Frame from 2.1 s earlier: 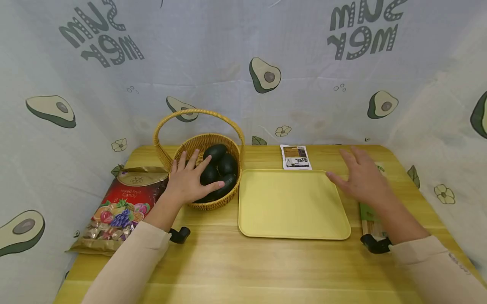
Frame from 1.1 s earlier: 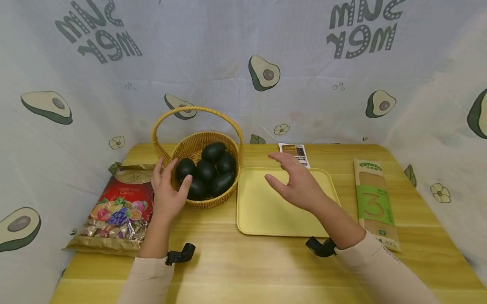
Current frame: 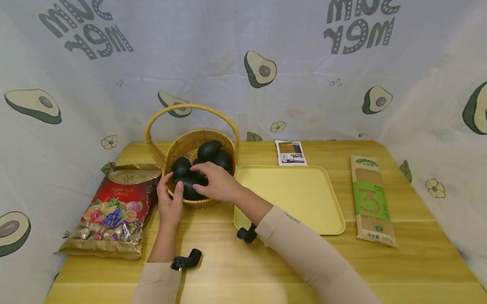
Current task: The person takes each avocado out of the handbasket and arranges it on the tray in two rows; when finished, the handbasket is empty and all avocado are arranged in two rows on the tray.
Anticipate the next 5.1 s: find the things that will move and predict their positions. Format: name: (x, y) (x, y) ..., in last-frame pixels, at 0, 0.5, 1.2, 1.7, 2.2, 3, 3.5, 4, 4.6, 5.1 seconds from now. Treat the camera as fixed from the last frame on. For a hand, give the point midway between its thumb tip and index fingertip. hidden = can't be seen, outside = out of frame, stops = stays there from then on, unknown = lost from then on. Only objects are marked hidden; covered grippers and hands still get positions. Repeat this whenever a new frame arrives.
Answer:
dark green avocado: (191, 187) (190, 185) (189, 183) (193, 175) (201, 167) (236, 158) (255, 157) (249, 169) (246, 173) (245, 172)
right hand: (199, 179) (194, 185) (193, 185) (196, 176) (204, 167) (245, 158) (269, 152) (259, 162) (255, 168) (255, 171)

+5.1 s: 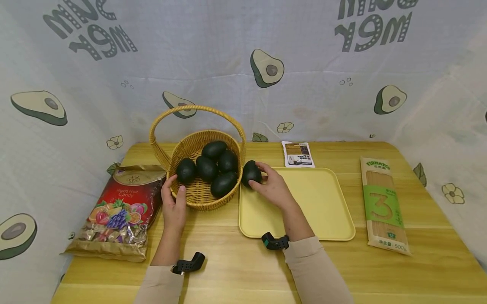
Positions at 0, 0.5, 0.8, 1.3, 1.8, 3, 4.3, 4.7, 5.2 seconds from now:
dark green avocado: (224, 185) (224, 185) (224, 185) (224, 185) (224, 185) (217, 188) (206, 184) (220, 176) (250, 168)
right hand: (261, 173) (261, 172) (261, 171) (261, 165) (243, 174) (218, 184) (208, 185) (226, 176) (259, 167)

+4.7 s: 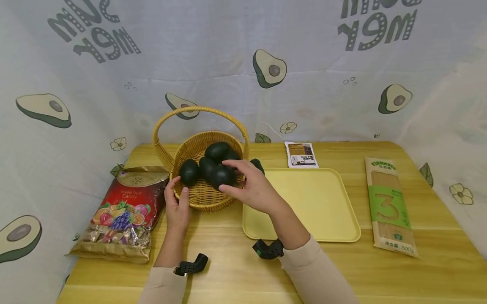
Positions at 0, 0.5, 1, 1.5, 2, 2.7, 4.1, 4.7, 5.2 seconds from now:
dark green avocado: (223, 177) (254, 169) (280, 165) (290, 171) (290, 176) (292, 173) stops
right hand: (229, 177) (263, 167) (290, 157) (301, 162) (299, 169) (302, 169) stops

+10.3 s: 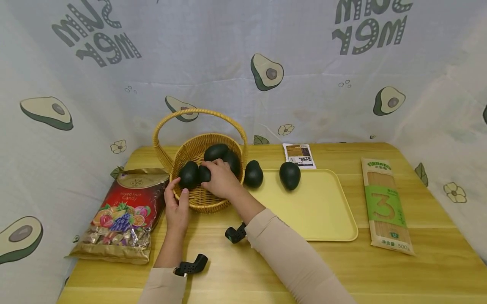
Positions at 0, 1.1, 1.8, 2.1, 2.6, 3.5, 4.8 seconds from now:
dark green avocado: (205, 173) (204, 163) (225, 168) (240, 165) (284, 156) (322, 165) (332, 176)
right hand: (209, 173) (209, 163) (234, 170) (253, 168) (294, 155) (333, 160) (340, 172)

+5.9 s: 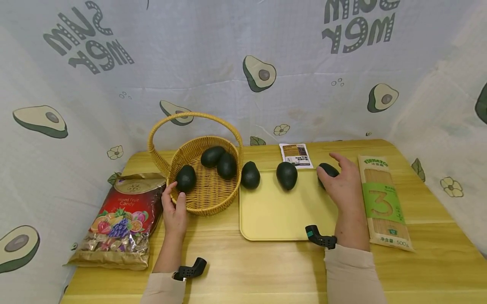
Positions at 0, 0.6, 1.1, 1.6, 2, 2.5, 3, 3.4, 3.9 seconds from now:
right hand: (336, 160) (295, 161) (264, 171) (225, 183) (206, 178) (196, 170) (194, 171) (190, 177) (189, 179)

